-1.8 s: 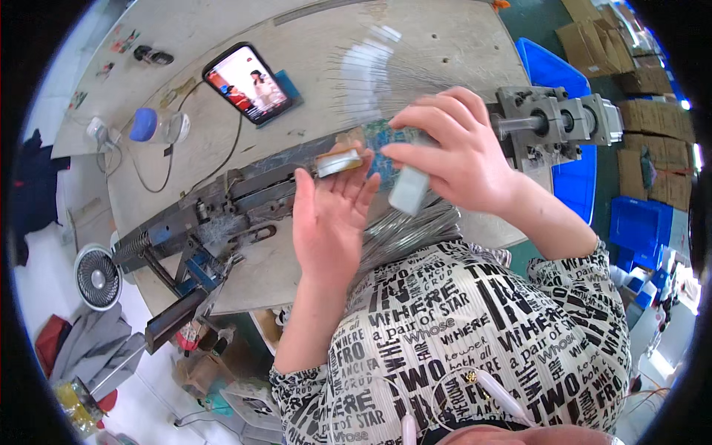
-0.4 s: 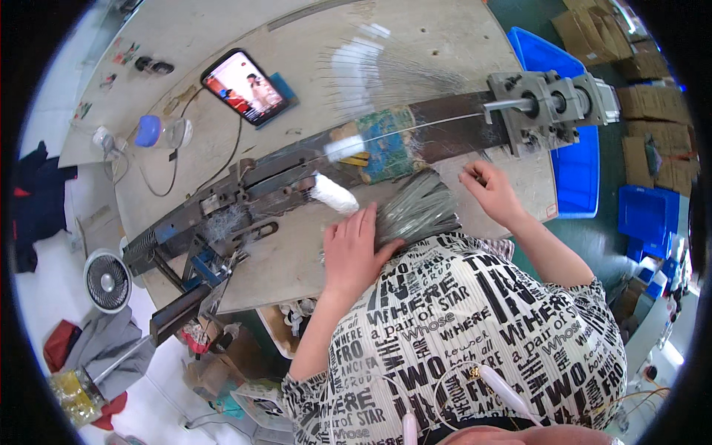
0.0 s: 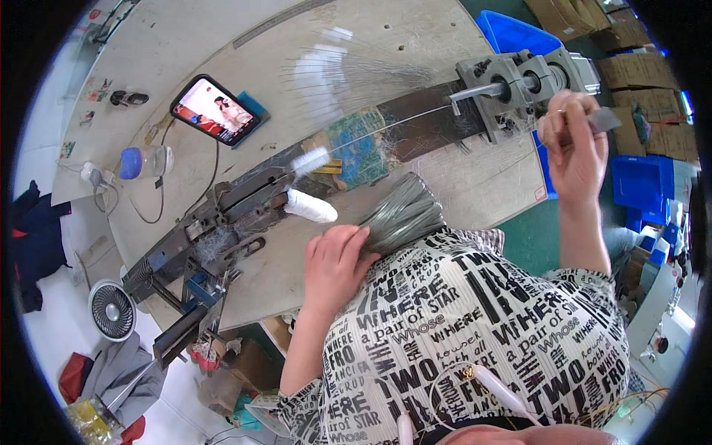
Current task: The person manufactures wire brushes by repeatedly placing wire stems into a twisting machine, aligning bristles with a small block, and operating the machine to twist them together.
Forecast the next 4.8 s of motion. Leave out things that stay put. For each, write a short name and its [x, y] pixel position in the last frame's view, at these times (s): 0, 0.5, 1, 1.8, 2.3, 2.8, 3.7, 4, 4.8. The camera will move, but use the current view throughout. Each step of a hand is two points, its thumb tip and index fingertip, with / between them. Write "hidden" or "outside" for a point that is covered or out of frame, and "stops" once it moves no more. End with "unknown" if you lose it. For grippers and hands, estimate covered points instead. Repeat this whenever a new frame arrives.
flat metal blade: [599, 121] [331, 201] [432, 146] [329, 202] [314, 184] [372, 198] [415, 154] [351, 104] [364, 128]
small brass bristle block: [328, 168] [328, 168] [328, 168] hidden hidden [332, 176] [379, 175] [317, 138] [306, 177]
white wrapped clamp lever: [311, 207] [313, 204] [317, 220] [317, 220] [311, 214] [301, 225] stops
wire-stem brush with white bristles: [311, 160] [311, 160] [304, 146] hidden hidden hidden hidden hidden hidden
wire-stem brush with white bristles: hidden hidden [370, 148] [295, 182] [300, 179] [306, 177] stops
tuft of white bristles: hidden hidden hidden hidden hidden hidden [236, 285] [377, 151] [288, 182]
left hand: [375, 260]/[364, 230] [268, 257]/[293, 245] [315, 236]/[322, 227] [273, 222]/[267, 216] [340, 212]/[332, 203] [231, 299]/[241, 292] [241, 290]/[249, 284] [395, 164]/[404, 166] [265, 191]/[312, 156]
right hand: [570, 106]/[562, 113] [318, 211]/[333, 213] [442, 131]/[441, 129] [334, 187]/[328, 181] [323, 179]/[304, 176] [368, 198]/[339, 186] [395, 164]/[377, 152] [352, 131]/[327, 125] [348, 132]/[324, 122]

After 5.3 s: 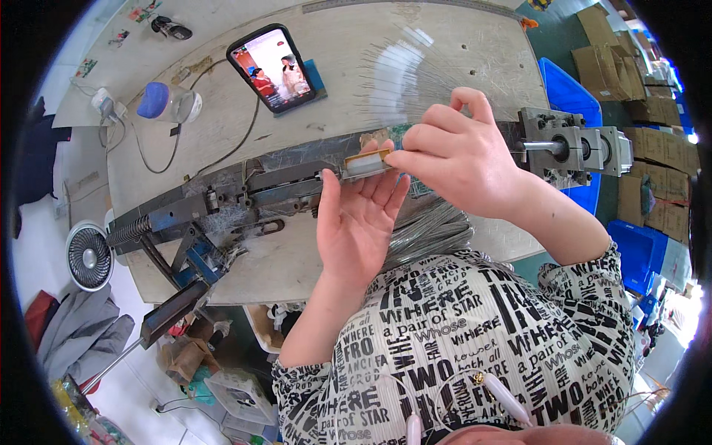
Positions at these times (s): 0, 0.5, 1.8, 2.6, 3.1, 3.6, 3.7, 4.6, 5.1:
flat metal blade: hidden hidden [477, 211] [583, 176] [370, 192] [492, 167] [477, 121] [582, 67] [366, 179]
small brass bristle block: [367, 162] [370, 163] [385, 180] stops
white wrapped clamp lever: [347, 209] [347, 209] [347, 209] [347, 209] [357, 195] [363, 208] stops
wire-stem brush with white bristles: [367, 164] [367, 164] [367, 164] [367, 164] [367, 164] [379, 121] [394, 102] hidden hidden
wire-stem brush with white bristles: hidden hidden hidden hidden hidden [437, 159] [444, 164] [486, 171] [353, 164]
tuft of white bristles: [366, 165] [369, 168] [398, 163] [398, 163] [398, 163] [381, 122] [397, 102] hidden hidden
left hand: [319, 170]/[374, 144] [317, 168]/[375, 143] [252, 275]/[263, 253] [340, 262]/[309, 226] [322, 246]/[351, 226] [360, 231]/[370, 228] [367, 228]/[376, 224] [438, 185]/[435, 181] [302, 219]/[297, 211]
right hand: [419, 162]/[405, 158] [424, 166]/[409, 155] [474, 220]/[471, 210] [563, 169]/[552, 173] [362, 204]/[366, 206] [500, 155]/[496, 153] [489, 112]/[485, 109] [522, 42]/[522, 29] [373, 168]/[369, 160]

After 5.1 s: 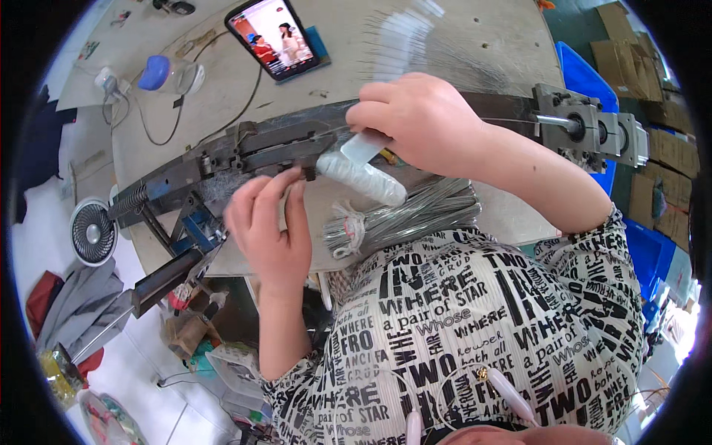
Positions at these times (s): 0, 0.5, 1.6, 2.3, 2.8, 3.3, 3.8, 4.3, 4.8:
flat metal blade: [365, 146] [371, 144] [488, 124] [404, 112] hidden hidden hidden hidden [405, 139]
small brass bristle block: [388, 157] [388, 157] [449, 142] [387, 132] [373, 126] [374, 127] [372, 125] stops
white wrapped clamp lever: [362, 179] [344, 171] [350, 164] stops
wire-stem brush with white bristles: [350, 130] [342, 130] [378, 123] stops
tuft of white bristles: hidden hidden [296, 196] [372, 129] [369, 122] [377, 124] [370, 124] stops
left hand: [297, 186]/[292, 177] [382, 173]/[371, 161] [297, 207]/[304, 198] [374, 139]/[399, 144] [322, 128]/[382, 107] [322, 125]/[383, 105] [322, 129]/[380, 103] [319, 125]/[377, 103] [316, 125]/[380, 106]
right hand: [372, 135]/[369, 127] [376, 135]/[360, 128] [466, 132]/[451, 117] [407, 122]/[396, 112] [429, 142]/[409, 129] [440, 133]/[428, 125] [431, 125]/[419, 117] [437, 120]/[419, 112] [433, 121]/[426, 111]

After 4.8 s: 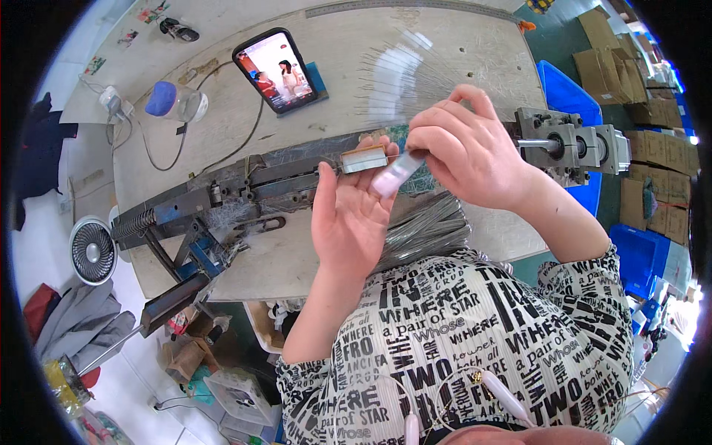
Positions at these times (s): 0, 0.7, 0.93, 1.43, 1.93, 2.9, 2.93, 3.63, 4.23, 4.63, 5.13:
flat metal blade: [397, 172] [519, 212] [489, 201] [484, 209] [489, 198] [499, 171] [501, 170] [464, 177] [394, 231] [390, 230] [407, 206]
small brass bristle block: [364, 159] [374, 164] [372, 173] stops
wire-stem brush with white bristles: [364, 161] [364, 161] [364, 161] [364, 161] [364, 161] [421, 167] [429, 156] [367, 73] [264, 196] [239, 224] [242, 327]
wire-stem brush with white bristles: hidden hidden hidden hidden hidden hidden hidden [200, 219] [260, 179] hidden hidden
tuft of white bristles: [364, 161] [390, 157] [390, 157] [390, 157] [390, 157] [421, 162] [429, 151] [370, 65] [278, 170] [255, 194] hidden
left hand: [317, 161]/[374, 141] [330, 159]/[371, 152] [328, 214]/[355, 197] [200, 320]/[213, 313] [377, 245]/[368, 212] [311, 178]/[341, 150] [298, 185]/[332, 154] [284, 229]/[315, 213] [328, 225]/[327, 212] [311, 234]/[313, 220] [257, 312]/[262, 305]
right hand: [422, 154]/[415, 146] [497, 205]/[487, 176] [480, 203]/[473, 191] [473, 213]/[477, 206] [536, 220]/[527, 210] [492, 166]/[487, 150] [493, 159]/[488, 142] [437, 173]/[429, 169] [370, 242]/[360, 233] [369, 242]/[359, 234] [384, 214]/[373, 208]

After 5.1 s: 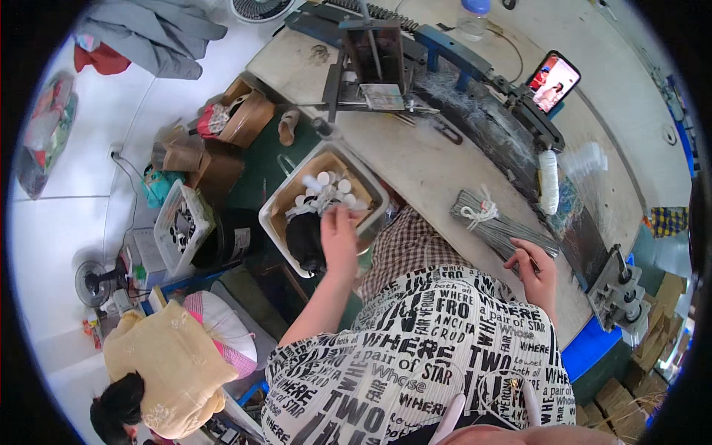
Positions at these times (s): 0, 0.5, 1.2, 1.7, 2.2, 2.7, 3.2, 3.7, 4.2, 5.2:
flat metal blade: [532, 263] [534, 272] [620, 319] [575, 284] [627, 317] [547, 246] [538, 198] [544, 216] [533, 230] [555, 259]
small brass bristle block: [571, 222] [571, 222] [571, 222] [571, 222] [571, 222] [571, 222] [560, 208] [548, 193] [540, 201] [558, 236]
white wrapped clamp lever: [548, 181] [548, 181] [548, 181] [548, 181] [548, 181] [548, 181] [553, 211] [513, 195] [529, 192] [529, 192]
wire-stem brush with white bristles: hidden hidden [596, 265] [581, 250] [590, 264] [566, 217] [548, 184] [559, 189] [570, 194] [570, 194]
left hand: [342, 205]/[347, 206] [319, 192]/[331, 194] [547, 240]/[553, 238] [542, 236]/[546, 229] [558, 239]/[556, 239] [536, 202]/[536, 197] [531, 212]/[524, 199] [480, 201]/[475, 188] [361, 145]/[366, 149] [362, 147]/[367, 151]
right hand: [517, 252]/[511, 241] [522, 258]/[517, 246] [611, 295]/[619, 276] [573, 274]/[578, 264] [625, 290]/[629, 281] [557, 244]/[563, 223] [542, 203]/[544, 189] [548, 204]/[549, 188] [534, 233]/[533, 210] [553, 253]/[555, 233]

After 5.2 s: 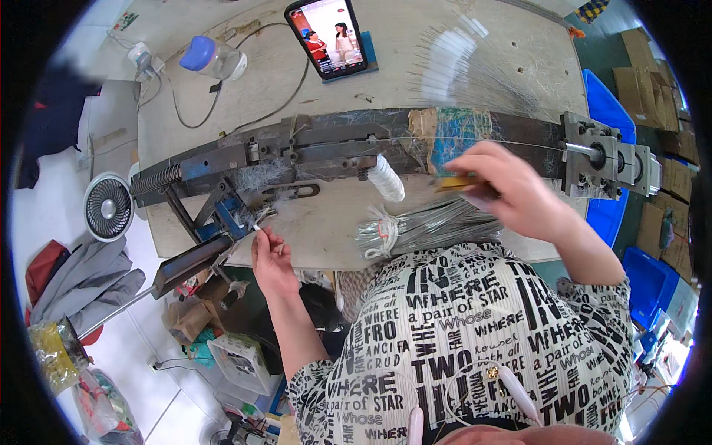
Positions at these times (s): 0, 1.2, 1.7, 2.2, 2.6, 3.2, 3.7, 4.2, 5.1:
flat metal blade: [481, 194] [448, 126] hidden hidden hidden [458, 161] [518, 197] [507, 205] hidden
small brass bristle block: [456, 182] [430, 143] [421, 139] [416, 140] [416, 139] [418, 137] [420, 149] [416, 154] [416, 154]
tuft of white bristles: [257, 228] [420, 142] [415, 140] [421, 141] stops
left hand: [256, 232]/[265, 227] [405, 142]/[431, 142] [368, 134]/[430, 122] [362, 134]/[426, 124] [353, 137]/[422, 121] [363, 128]/[427, 123] [389, 166]/[407, 157] [232, 285]/[236, 276] [452, 240]/[451, 196]
right hand: [476, 186]/[460, 169] [440, 136]/[431, 122] [473, 156]/[464, 145] [482, 150]/[473, 141] [471, 152]/[461, 146] [475, 152]/[470, 138] [508, 199]/[502, 186] [497, 211]/[505, 206] [594, 253]/[580, 236]

